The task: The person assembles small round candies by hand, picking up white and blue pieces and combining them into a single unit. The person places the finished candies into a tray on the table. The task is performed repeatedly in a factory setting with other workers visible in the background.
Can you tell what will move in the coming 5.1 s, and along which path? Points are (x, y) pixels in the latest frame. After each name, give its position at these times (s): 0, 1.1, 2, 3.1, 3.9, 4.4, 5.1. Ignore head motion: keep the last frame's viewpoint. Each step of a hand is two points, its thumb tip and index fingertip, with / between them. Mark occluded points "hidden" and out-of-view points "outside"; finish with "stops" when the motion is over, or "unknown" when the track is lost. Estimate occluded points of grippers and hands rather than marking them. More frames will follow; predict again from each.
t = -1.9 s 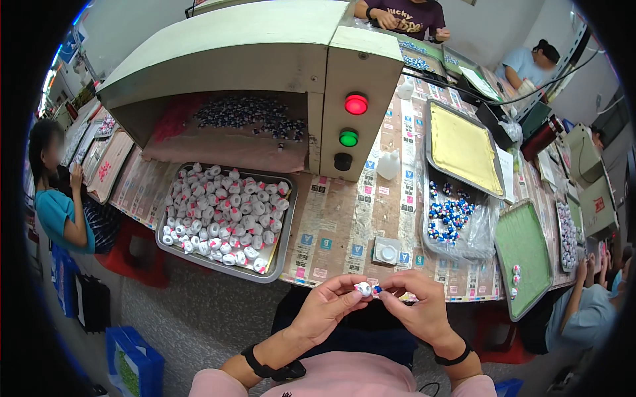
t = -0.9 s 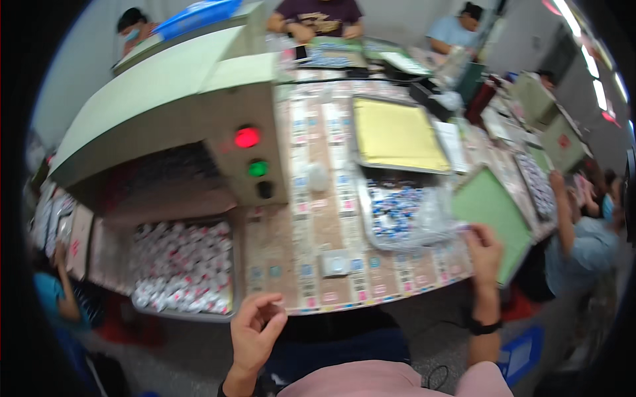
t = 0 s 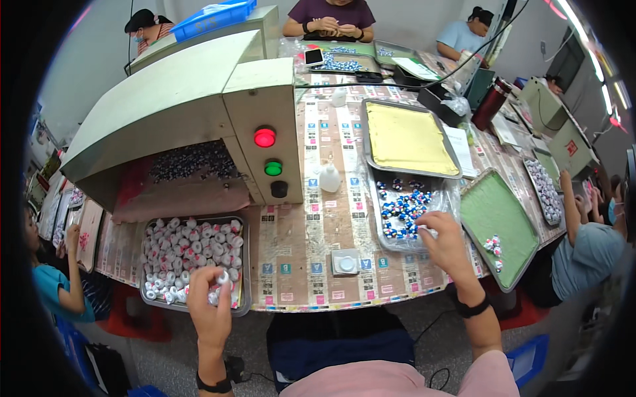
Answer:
white and pink candy piece: (223, 279) (328, 311) (342, 314) (329, 310) (337, 307) (340, 315) hidden
small blue candy piece: (419, 227) (384, 262) (350, 306) (350, 266) (344, 305) (348, 313) hidden
left hand: (229, 288)/(225, 278) (325, 314)/(329, 301) (339, 319)/(345, 305) (326, 318)/(330, 301) (336, 315)/(339, 298) (340, 322)/(341, 301) (226, 275)/(214, 250)
right hand: (423, 232)/(420, 225) (389, 265)/(378, 256) (354, 313)/(344, 297) (356, 265)/(353, 261) (351, 308)/(347, 299) (358, 314)/(353, 306) (488, 231)/(489, 221)

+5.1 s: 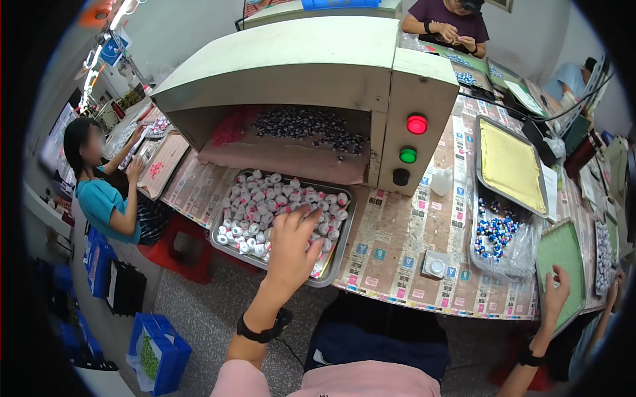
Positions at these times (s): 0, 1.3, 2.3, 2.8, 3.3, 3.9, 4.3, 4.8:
white and pink candy piece: hidden (378, 286) (408, 299) (404, 302) (403, 301) (411, 301) (411, 307) (534, 267)
small blue candy piece: hidden (499, 250) (458, 281) (446, 265) (439, 264) (422, 300) (418, 308) (538, 269)
white and pink candy piece: hidden (361, 307) (383, 319) (378, 323) (378, 323) (375, 320) (373, 318) (370, 315)
left hand: (320, 241)/(319, 213) (368, 278)/(383, 275) (398, 295)/(414, 287) (398, 305)/(407, 292) (397, 307)/(405, 293) (407, 308)/(412, 293) (407, 313)/(409, 299) (382, 296)/(390, 293)
right hand: (551, 277)/(555, 267) (502, 252)/(500, 246) (465, 283)/(459, 274) (450, 269)/(450, 262) (444, 267)/(443, 261) (428, 305)/(427, 293) (424, 312)/(423, 301) (534, 274)/(535, 272)

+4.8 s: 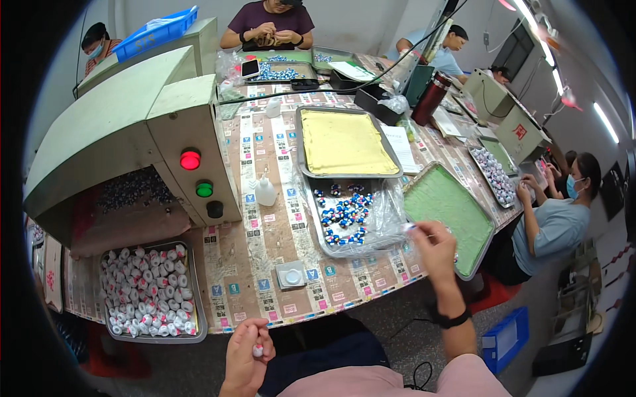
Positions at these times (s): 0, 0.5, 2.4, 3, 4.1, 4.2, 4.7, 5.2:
white and pink candy piece: (257, 350) (271, 339) (284, 321) (295, 329) hidden hidden hidden hidden
small blue candy piece: hidden hidden (296, 309) (300, 326) hidden hidden hidden hidden
left hand: (257, 329)/(264, 322) (270, 339)/(276, 331) (281, 329)/(282, 313) (293, 337)/(292, 324) (198, 301)/(191, 283) (195, 304)/(190, 288) (193, 307)/(193, 293) (187, 296)/(180, 279)
right hand: (412, 236)/(413, 232) (397, 223)/(393, 217) (305, 311)/(301, 304) (306, 330)/(301, 323) (415, 230)/(413, 222) (398, 234)/(396, 226) (367, 222)/(364, 215) (362, 223)/(362, 215)

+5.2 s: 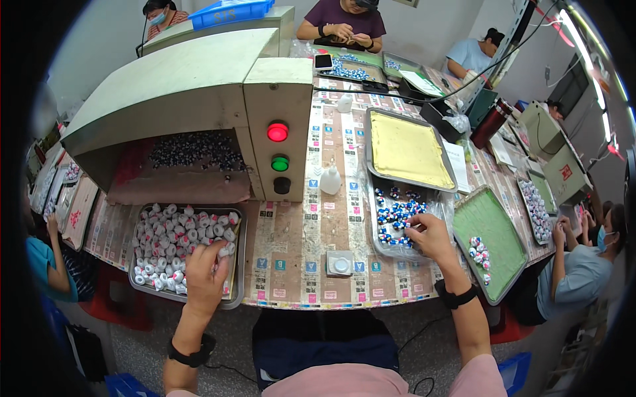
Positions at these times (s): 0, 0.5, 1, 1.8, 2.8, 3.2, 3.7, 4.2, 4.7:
white and pink candy piece: (226, 251) (187, 242) (275, 283) (305, 302) (324, 308) (344, 298) (469, 239) hidden hidden
small blue candy piece: (408, 226) (405, 240) (369, 276) (344, 264) (331, 308) (353, 297) hidden hidden hidden
white and pink candy piece: hidden hidden (264, 304) (282, 316) (299, 317) (304, 316) (291, 312) (294, 316) (305, 318)
white and pink candy piece: hidden hidden (265, 316) (289, 334) hidden hidden (288, 327) (286, 333) (294, 333)
left hand: (227, 264)/(225, 246) (191, 245)/(194, 236) (263, 281)/(277, 273) (297, 306)/(306, 292) (323, 313)/(327, 299) (321, 313)/(325, 300) (289, 308)/(297, 304) (286, 311)/(301, 309) (298, 315)/(313, 306)
right hand: (410, 229)/(411, 222) (411, 246)/(410, 236) (372, 282)/(367, 270) (350, 266)/(348, 262) (339, 311)/(335, 303) (367, 296)/(364, 287) (472, 240)/(474, 235) (419, 211)/(411, 195) (411, 233)/(411, 222)

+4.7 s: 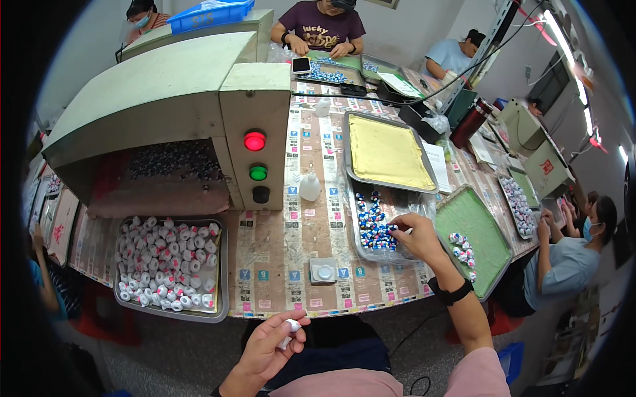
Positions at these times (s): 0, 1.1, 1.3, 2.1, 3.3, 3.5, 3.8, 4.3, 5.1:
white and pink candy piece: (293, 326) (301, 316) (304, 318) (300, 319) (321, 322) (404, 251) (449, 236) hidden hidden
small blue candy piece: (393, 228) (362, 276) (349, 278) (327, 271) (329, 320) (412, 249) hidden hidden hidden
white and pink candy piece: (284, 341) (283, 324) (283, 320) (283, 324) (302, 328) (295, 325) (293, 323) (295, 325) (306, 315)
left hand: (287, 324)/(300, 313) (290, 315)/(301, 304) (293, 318)/(303, 305) (292, 323)/(299, 308) (320, 328)/(318, 311) (303, 329)/(299, 310) (293, 327)/(297, 314) (292, 328)/(298, 317) (302, 321)/(308, 303)
right hand: (394, 234)/(394, 224) (365, 282)/(361, 273) (354, 283)/(349, 274) (333, 272)/(330, 266) (339, 323)/(333, 313) (415, 257)/(415, 250) (454, 235)/(455, 231) (384, 209)/(372, 195) (368, 274)/(363, 263)

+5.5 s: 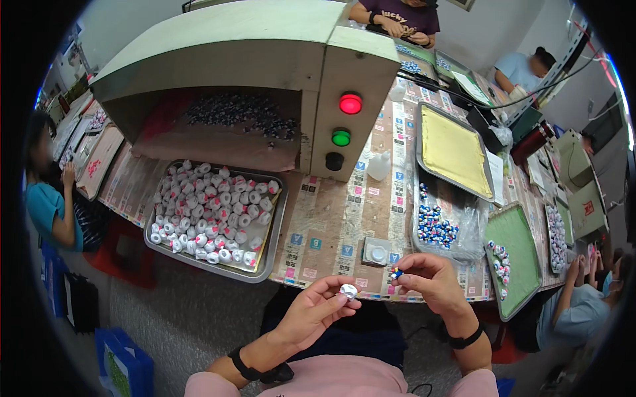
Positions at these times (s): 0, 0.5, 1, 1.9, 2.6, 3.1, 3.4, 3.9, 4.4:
white and pink candy piece: (349, 292) (346, 293) (344, 293) (355, 299) (499, 236) hidden hidden hidden hidden
small blue candy piece: (396, 274) (390, 265) (380, 254) (362, 298) (504, 237) hidden hidden hidden hidden
handful of white candy pieces: hidden hidden hidden hidden hidden hidden hidden (253, 237) (253, 265)
left hand: (343, 296)/(351, 281) (340, 298)/(348, 281) (340, 299)/(348, 282) (352, 304)/(358, 290) (284, 281)/(283, 262) (257, 263)/(255, 236) (258, 258)/(260, 239) (260, 244)/(255, 227) (242, 237)/(265, 241)
right hand: (402, 279)/(398, 268) (397, 273)/(395, 265) (385, 257)/(384, 250) (371, 302)/(367, 292) (502, 241)/(503, 238) (500, 241)/(500, 235) (463, 243)/(461, 236) (427, 197)/(421, 185) (439, 206)/(437, 201)

